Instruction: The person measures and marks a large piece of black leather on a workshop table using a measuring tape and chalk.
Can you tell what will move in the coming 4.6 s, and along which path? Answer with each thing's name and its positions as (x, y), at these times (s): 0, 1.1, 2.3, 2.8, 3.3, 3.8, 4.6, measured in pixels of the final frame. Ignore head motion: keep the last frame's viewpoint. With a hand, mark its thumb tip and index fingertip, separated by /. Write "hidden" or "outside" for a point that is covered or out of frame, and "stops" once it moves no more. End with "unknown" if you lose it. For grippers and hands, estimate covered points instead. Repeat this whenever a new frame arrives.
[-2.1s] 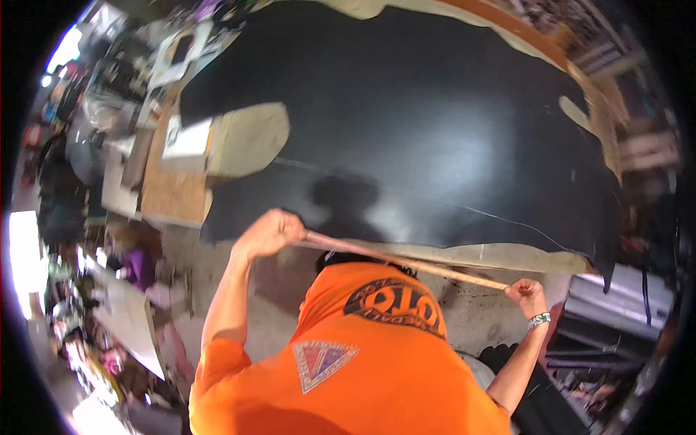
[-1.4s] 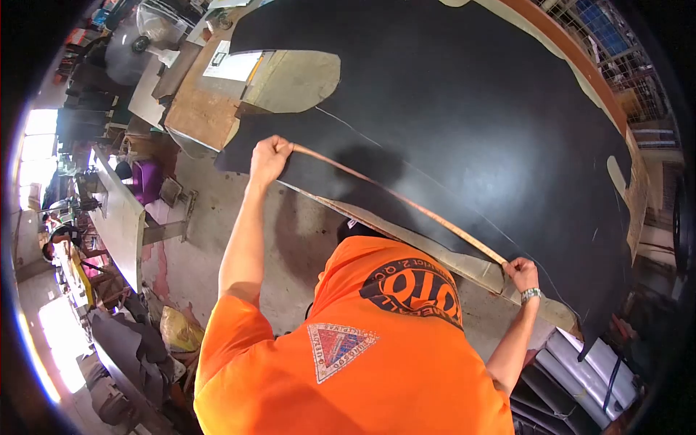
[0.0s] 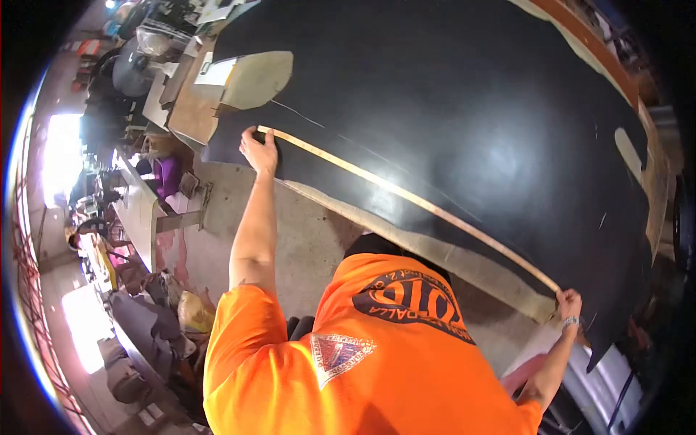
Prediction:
yellow-orange measuring tape: (419, 201) (458, 199) (414, 179) (391, 166) (400, 168) (380, 175) (370, 172)
left hand: (269, 130)/(256, 129) (288, 109)/(275, 102) unknown
right hand: (560, 291)/(563, 299) (562, 289)/(567, 294) (561, 281)/(571, 286) (565, 281)/(573, 288) (566, 285)/(572, 292) (548, 287)/(557, 293) (523, 271)/(532, 278)

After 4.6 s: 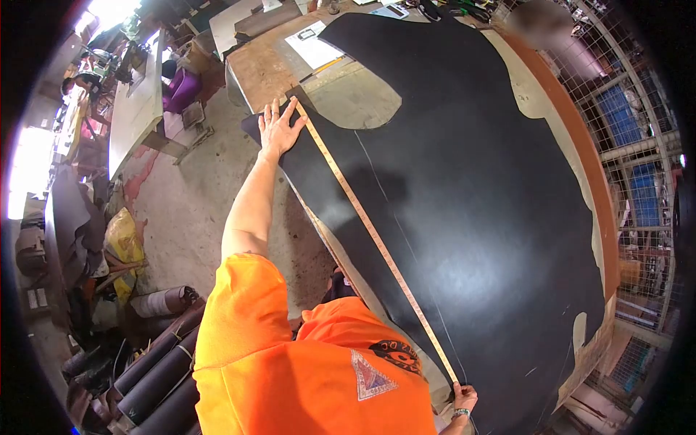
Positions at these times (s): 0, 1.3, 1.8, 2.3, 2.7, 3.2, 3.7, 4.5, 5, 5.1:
yellow-orange measuring tape: (377, 239) (414, 315) (392, 281) (396, 274) (422, 291) (421, 302) (441, 343) (438, 334) (441, 340) (442, 342)
right hand: (456, 384)/(460, 391) (466, 406)/(467, 410) (462, 408)/(465, 411) (468, 412)/(472, 414) (477, 426)/(479, 431) (473, 424)/(472, 425) stops

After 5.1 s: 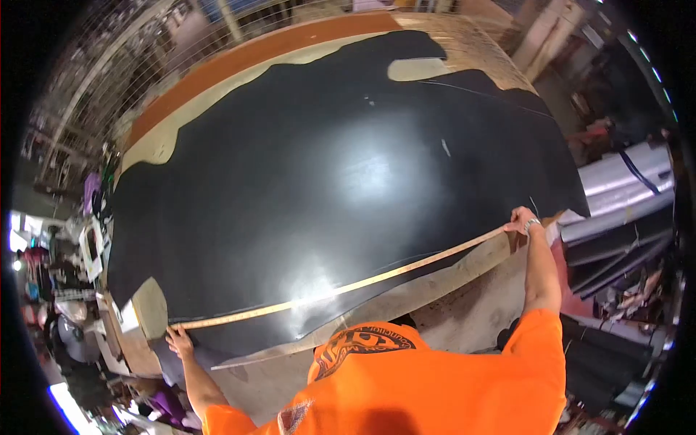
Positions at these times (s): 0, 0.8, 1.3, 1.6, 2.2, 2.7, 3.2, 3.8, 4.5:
yellow-orange measuring tape: (346, 288) (368, 283) (354, 282) (336, 212) outside (260, 420) (518, 381) (564, 346) (632, 160)
large black leather hide: (337, 179) (337, 179) (337, 179) (337, 179) (337, 179) (337, 179) (337, 179) (337, 179) (458, 157)
left hand: (179, 324)/(166, 325) (172, 316)/(162, 311) (178, 329)/(180, 336) (56, 276)/(52, 268) (88, 371)/(90, 368) (188, 327)/(187, 335) (383, 345)/(368, 344) (568, 251)/(565, 246) (587, 212)/(588, 205)
right hand: (506, 230)/(513, 222) (506, 230)/(513, 225) (517, 251)/(522, 258) (629, 170)/(629, 177) unknown

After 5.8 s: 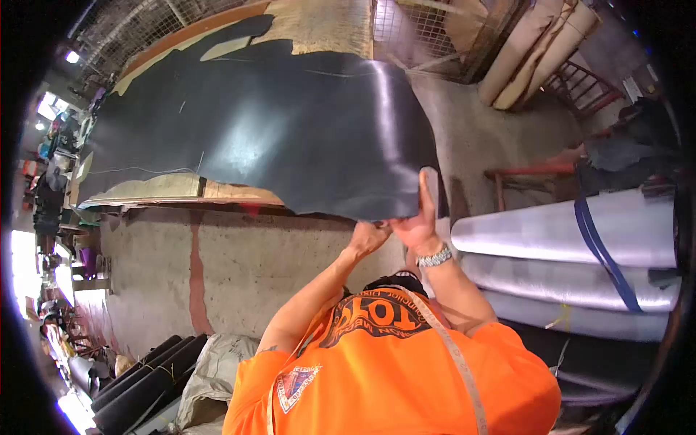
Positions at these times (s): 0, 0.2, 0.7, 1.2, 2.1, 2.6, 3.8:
large black leather hide: (234, 120) (271, 108) (255, 102) (279, 93) (395, 72) (381, 76) (394, 71)
left hand: (393, 226)/(389, 219) (426, 204)/(422, 202) (467, 187)/(471, 190) (472, 179)/(476, 177) (470, 191)/(471, 184) stops
right hand: (424, 173)/(395, 170) (430, 177)/(403, 179) (448, 206)/(436, 212) (508, 135)/(500, 147) (539, 113)/(543, 121) (539, 113)/(537, 119) (532, 118)/(529, 125)

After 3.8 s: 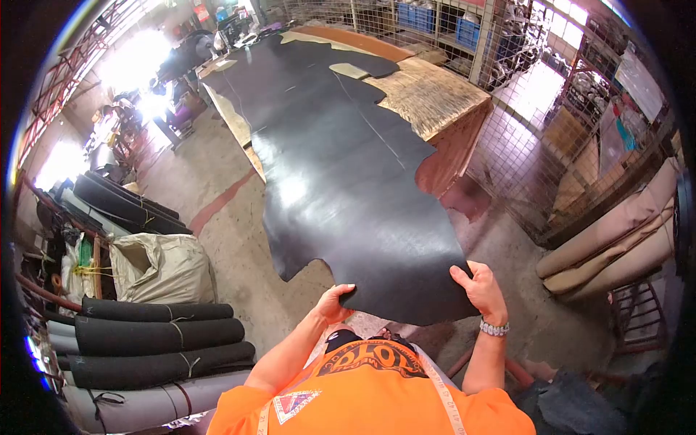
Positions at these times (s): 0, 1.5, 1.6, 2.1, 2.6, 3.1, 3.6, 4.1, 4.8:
yellow-orange measuring tape: (440, 389) (440, 389) (440, 389) (440, 389) (440, 389) (440, 389) (439, 386) (420, 357) (211, 269)
large black leather hide: (326, 141) (321, 154) (322, 154) (339, 171) (355, 182) (338, 164) (316, 140) (301, 125) (335, 115)
left hand: (349, 286)/(359, 285) (354, 290)/(359, 288) (354, 290)/(359, 289) (356, 290)/(362, 288) (363, 294)/(368, 291) (364, 296)/(368, 295) (328, 336)/(329, 334) (288, 362)/(288, 359) (105, 276)/(110, 276)

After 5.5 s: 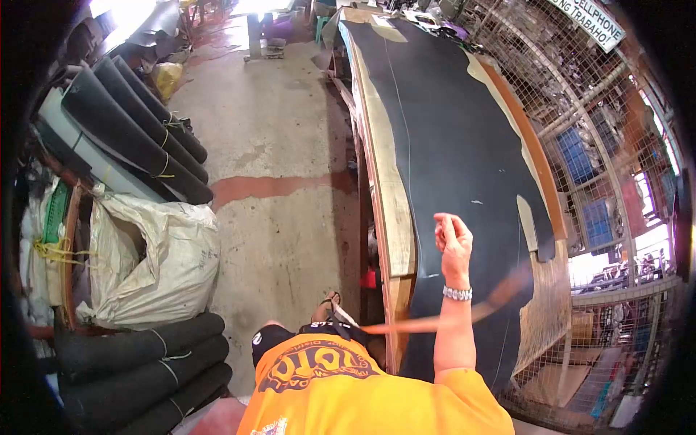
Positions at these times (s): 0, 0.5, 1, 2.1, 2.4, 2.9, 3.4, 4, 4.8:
yellow-orange measuring tape: (408, 326) (332, 115) (304, 26) outside outside (390, 23) (423, 32) (458, 42) (473, 38)
left hand: (334, 81)/(311, 63) (320, 181)/(324, 184) (294, 86)/(295, 88) (358, 16)/(369, 19) (367, 10)/(366, 12) (386, 9)/(385, 10) (402, 14)/(399, 14) (434, 37)/(432, 38) (438, 43)/(437, 42)
right hand: (445, 218)/(435, 217) (348, 173)/(343, 178) (301, 81)/(302, 87) (362, 11)/(360, 14) (368, 9)/(367, 13) (406, 18)/(407, 17) (470, 96)/(470, 96) (475, 113)/(478, 118) (478, 116)/(480, 122)

